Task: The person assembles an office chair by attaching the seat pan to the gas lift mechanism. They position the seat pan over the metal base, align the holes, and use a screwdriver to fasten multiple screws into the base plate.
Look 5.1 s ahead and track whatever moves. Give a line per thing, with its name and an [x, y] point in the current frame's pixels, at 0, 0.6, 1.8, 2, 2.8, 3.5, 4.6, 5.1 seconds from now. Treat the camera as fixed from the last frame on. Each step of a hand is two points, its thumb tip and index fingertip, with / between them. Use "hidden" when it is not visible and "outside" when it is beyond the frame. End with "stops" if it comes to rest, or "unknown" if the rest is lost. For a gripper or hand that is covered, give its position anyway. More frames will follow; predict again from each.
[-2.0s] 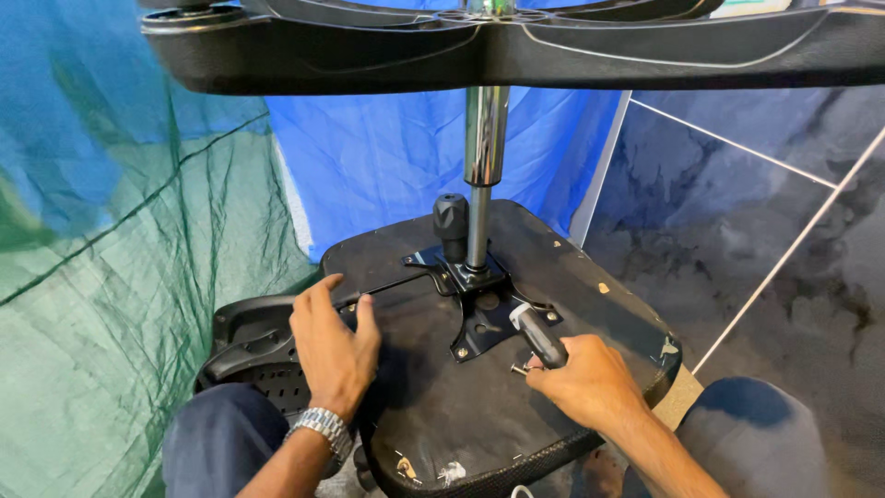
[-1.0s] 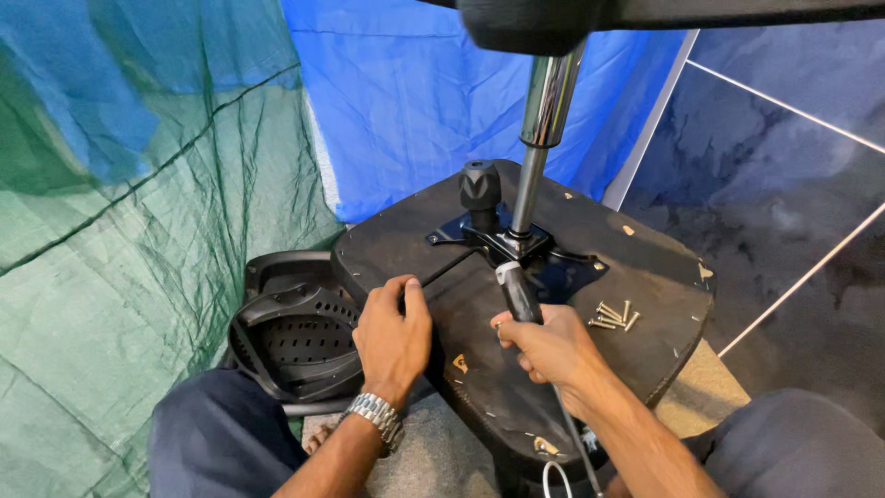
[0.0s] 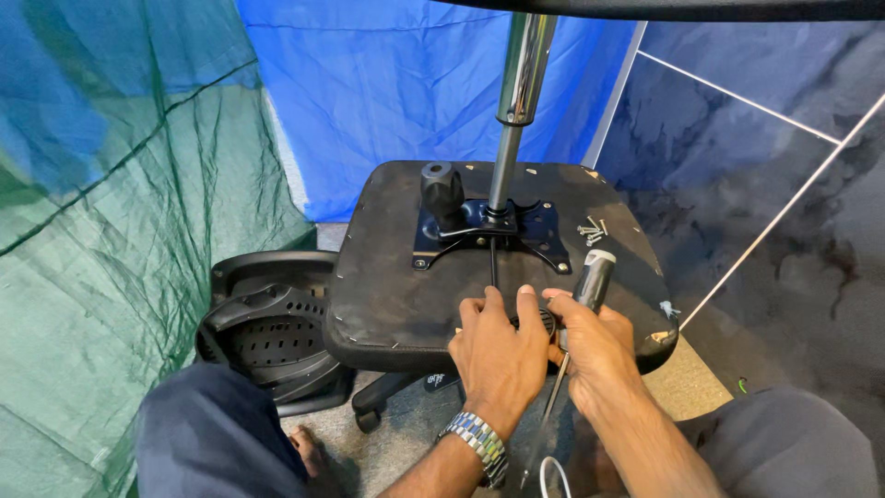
black office chair seat with gas lift and base: [495, 256] [486, 260] [485, 268] [490, 275] [484, 268] [485, 265] [470, 253] [472, 260]
screwdriver with black and gray handle: [574, 329] [636, 330] [629, 358] [644, 356] [645, 343] [636, 330] [560, 262] [567, 268]
left hand: [529, 291]/[501, 299] [579, 265]/[549, 290] [371, 271]/[393, 281] [361, 268]/[382, 272] [368, 270]/[381, 267] [367, 274]/[385, 271] [450, 325]/[452, 325] [473, 347]/[473, 348]
right hand: [552, 297]/[547, 296] [623, 289]/[627, 278] [625, 321]/[618, 316] [652, 320]/[636, 318] [643, 307]/[628, 294] [639, 291]/[632, 294] [528, 272]/[537, 268] [535, 271]/[543, 265]

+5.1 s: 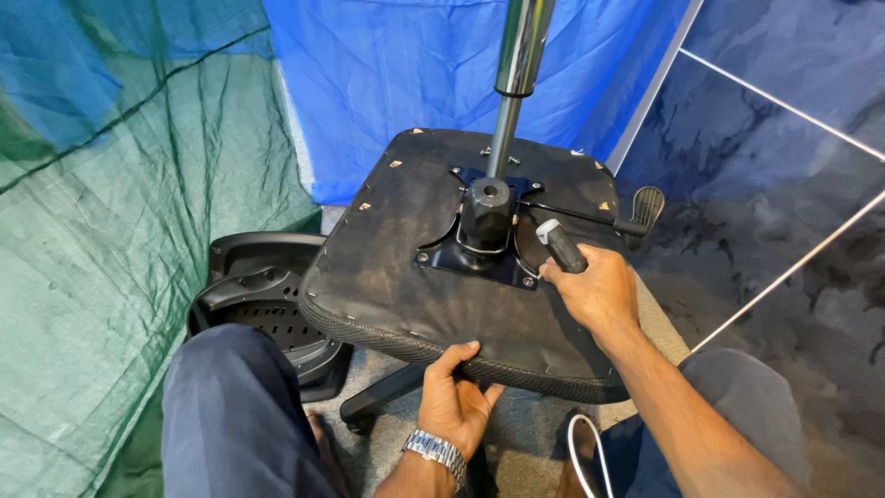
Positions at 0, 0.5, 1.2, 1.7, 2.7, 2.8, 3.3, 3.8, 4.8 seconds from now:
screwdriver with black and gray handle: [578, 268] [569, 282] [564, 295] [562, 296] [602, 274] [608, 267] [630, 230] [657, 237] [604, 172]
left hand: [470, 342]/[470, 343] [513, 367]/[515, 397] [520, 277]/[519, 264] [513, 278]/[516, 262] [519, 272]/[523, 258] [533, 283]/[526, 261] [539, 291]/[538, 268] [528, 277]/[532, 268] [530, 278]/[528, 260]
right hand: [544, 269]/[553, 264] [541, 274]/[551, 269] [544, 278]/[543, 281] [534, 280]/[541, 282] [566, 270]/[575, 251] [578, 262]/[582, 242] [609, 218]/[616, 181] [636, 228]/[651, 192] [599, 172]/[670, 84]

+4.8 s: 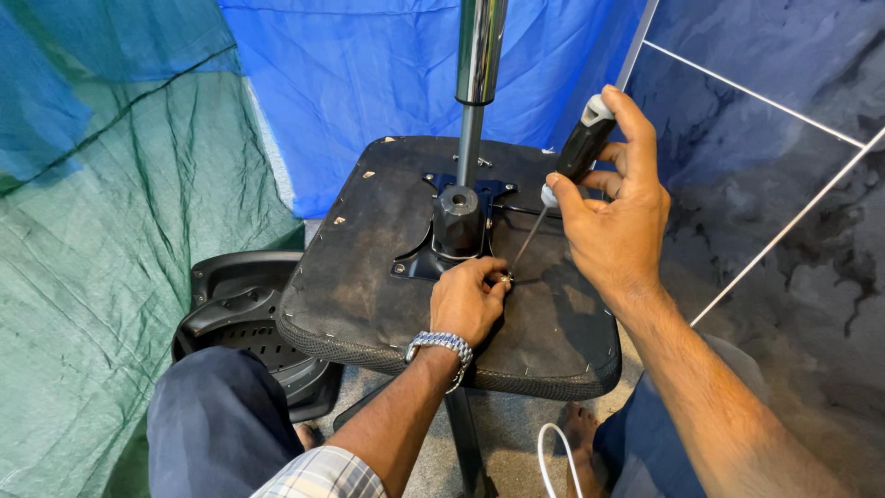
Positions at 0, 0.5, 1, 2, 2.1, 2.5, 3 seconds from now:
screwdriver with black and gray handle: [563, 177] [562, 177] [548, 178] stops
left hand: [506, 284]/[503, 265] [506, 286]/[505, 275] [506, 285]/[505, 275] [564, 156]/[533, 73] [576, 161]/[543, 93] [568, 153]/[537, 112] [573, 158]/[530, 85]
right hand: [559, 177]/[616, 88] [558, 177]/[615, 90] [565, 140]/[584, 88] [554, 105]/[574, 109] [548, 102]/[580, 106] [552, 111]/[575, 105] [547, 112]/[583, 111]

